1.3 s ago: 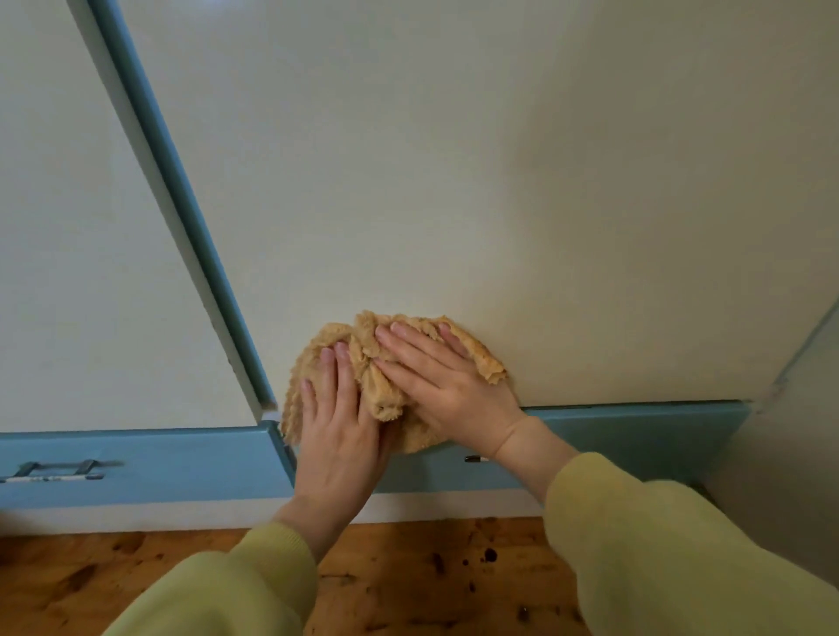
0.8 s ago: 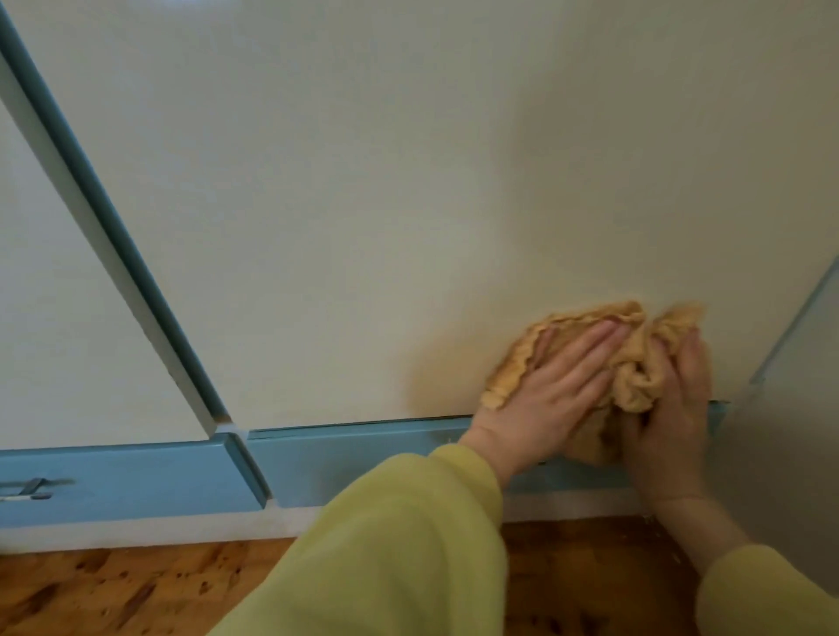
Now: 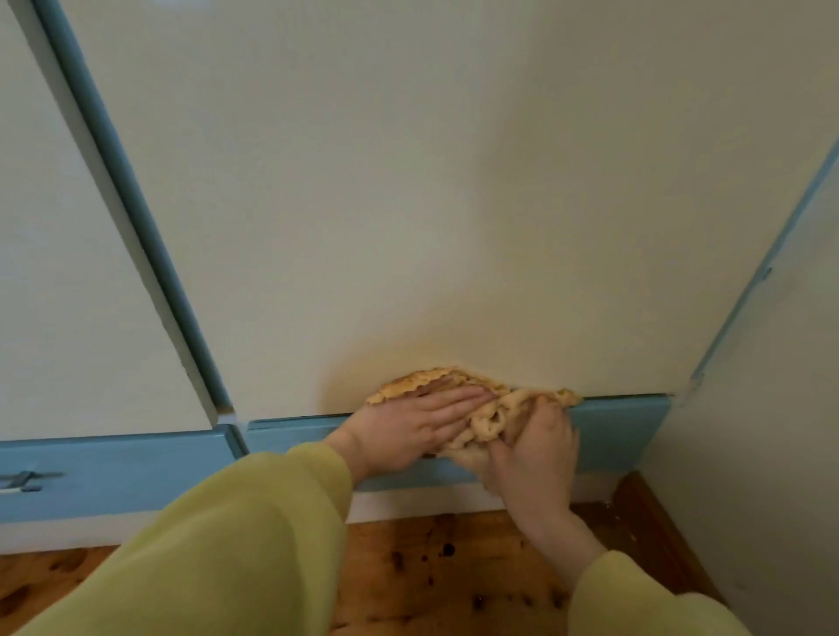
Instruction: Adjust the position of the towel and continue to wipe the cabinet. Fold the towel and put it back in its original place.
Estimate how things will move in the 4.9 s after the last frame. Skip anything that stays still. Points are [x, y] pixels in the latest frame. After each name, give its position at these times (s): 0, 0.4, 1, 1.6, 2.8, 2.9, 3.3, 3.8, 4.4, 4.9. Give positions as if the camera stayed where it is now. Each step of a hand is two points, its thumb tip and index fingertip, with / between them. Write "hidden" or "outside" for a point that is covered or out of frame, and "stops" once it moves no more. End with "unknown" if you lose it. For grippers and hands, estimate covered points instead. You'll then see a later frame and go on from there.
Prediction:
orange towel: [482, 417] [313, 453] [213, 457] [297, 395] outside hidden hidden hidden hidden hidden
left hand: [433, 431]/[460, 409] [243, 472]/[291, 432] [157, 493]/[201, 456] [266, 400]/[247, 328] unknown
right hand: [488, 434]/[524, 405] [344, 423]/[378, 401] [219, 458]/[218, 412] [351, 345]/[370, 301] outside outside unknown

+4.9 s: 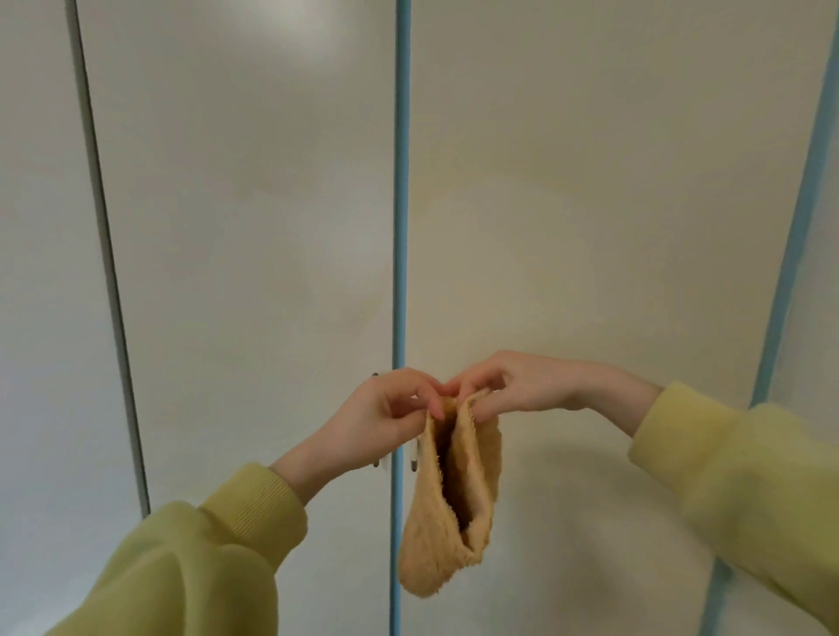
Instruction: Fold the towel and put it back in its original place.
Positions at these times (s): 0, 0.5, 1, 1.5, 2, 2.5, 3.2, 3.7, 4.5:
orange towel: [451, 496] [434, 428] [227, 415] [90, 447] [49, 496] [39, 479] outside outside outside
left hand: [437, 413]/[449, 422] [394, 385]/[401, 386] [190, 355]/[192, 358] [61, 364]/[65, 359] [35, 435]/[46, 426] [14, 414]/[7, 425] outside outside outside
right hand: [462, 421]/[458, 421] [427, 360]/[421, 360] [283, 346]/[289, 352] [157, 382]/[164, 362] [116, 445]/[113, 435] [106, 423]/[111, 420] outside outside outside

